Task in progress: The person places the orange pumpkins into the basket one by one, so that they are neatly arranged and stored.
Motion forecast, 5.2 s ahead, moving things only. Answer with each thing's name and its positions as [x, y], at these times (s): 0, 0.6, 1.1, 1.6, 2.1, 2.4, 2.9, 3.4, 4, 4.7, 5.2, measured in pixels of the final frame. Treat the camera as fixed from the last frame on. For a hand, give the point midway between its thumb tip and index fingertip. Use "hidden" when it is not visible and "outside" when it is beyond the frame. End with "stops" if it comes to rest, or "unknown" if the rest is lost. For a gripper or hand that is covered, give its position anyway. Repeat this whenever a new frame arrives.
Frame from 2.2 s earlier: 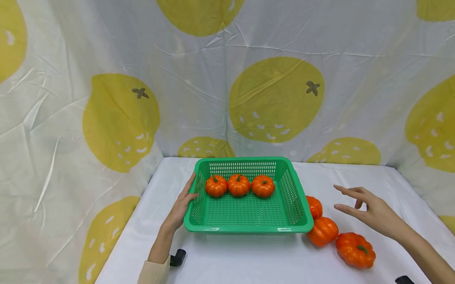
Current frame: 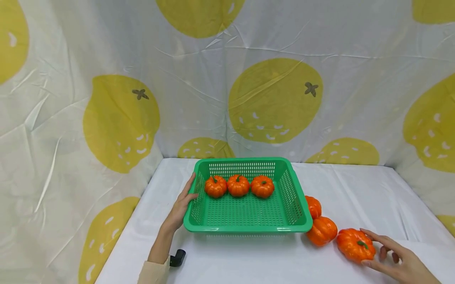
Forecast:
orange pumpkin: [355, 245] [358, 240] [354, 234] [354, 233] [356, 215] [345, 200] [323, 185] [300, 173] [273, 172] [244, 176] [226, 187]
right hand: [369, 246] [373, 242] [371, 236] [372, 236] [375, 218] [362, 203] [340, 187] [315, 174] [286, 172] [256, 174] [237, 183]

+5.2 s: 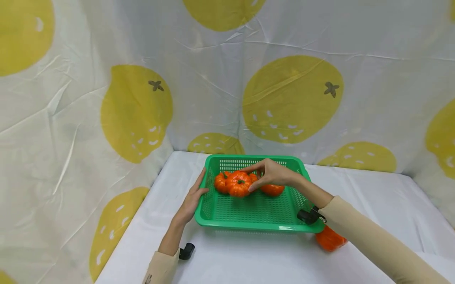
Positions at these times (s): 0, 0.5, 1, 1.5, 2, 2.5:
orange pumpkin: [239, 185] [229, 196] [226, 207] [228, 208] [222, 208] [223, 208]
right hand: [249, 182] [238, 192] [235, 203] [238, 205] [233, 204] [254, 191]

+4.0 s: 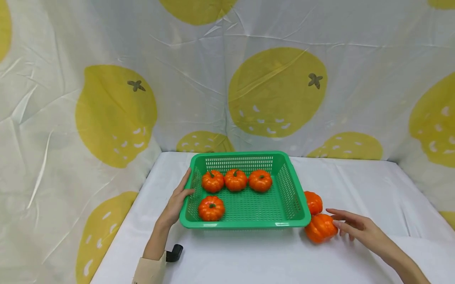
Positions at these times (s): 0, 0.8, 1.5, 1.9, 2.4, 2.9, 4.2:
orange pumpkin: [321, 228] [325, 227] [332, 223] [334, 222] [337, 218] [344, 220] [289, 183]
right hand: [338, 218] [338, 221] [344, 218] [348, 220] [351, 221] [358, 220] [302, 184]

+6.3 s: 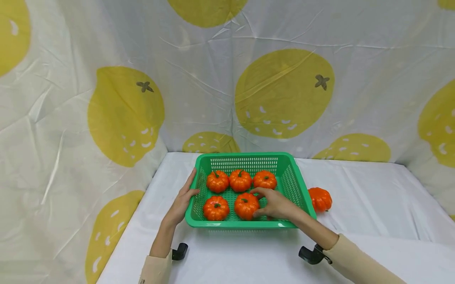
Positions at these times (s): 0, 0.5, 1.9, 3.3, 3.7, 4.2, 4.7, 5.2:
orange pumpkin: [320, 200] [320, 200] [320, 200] [322, 201] [326, 202] [335, 199] [335, 205] [333, 204]
right hand: [256, 206] [256, 206] [327, 181] [330, 199] [337, 200] [347, 199] [345, 202] [340, 201]

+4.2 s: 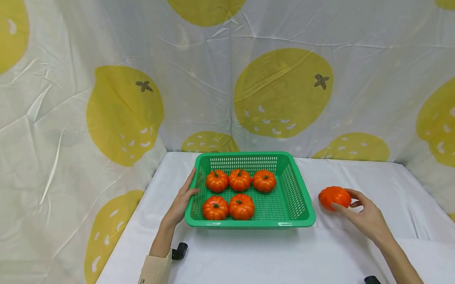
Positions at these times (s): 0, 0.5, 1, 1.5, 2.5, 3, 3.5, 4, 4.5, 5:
orange pumpkin: [334, 199] [335, 205] [332, 203] [337, 206] [334, 208] [331, 210] [338, 209] [336, 209] [337, 190] [320, 179]
right hand: [346, 198] [344, 201] [339, 200] [342, 203] [338, 209] [339, 210] [348, 212] [348, 211] [349, 191] [331, 182]

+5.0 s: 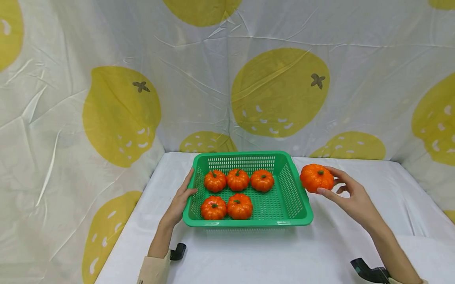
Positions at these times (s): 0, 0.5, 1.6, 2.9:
orange pumpkin: [317, 178] [290, 181] [267, 200] [265, 204]
right hand: [328, 180] [299, 181] [273, 199] [274, 203]

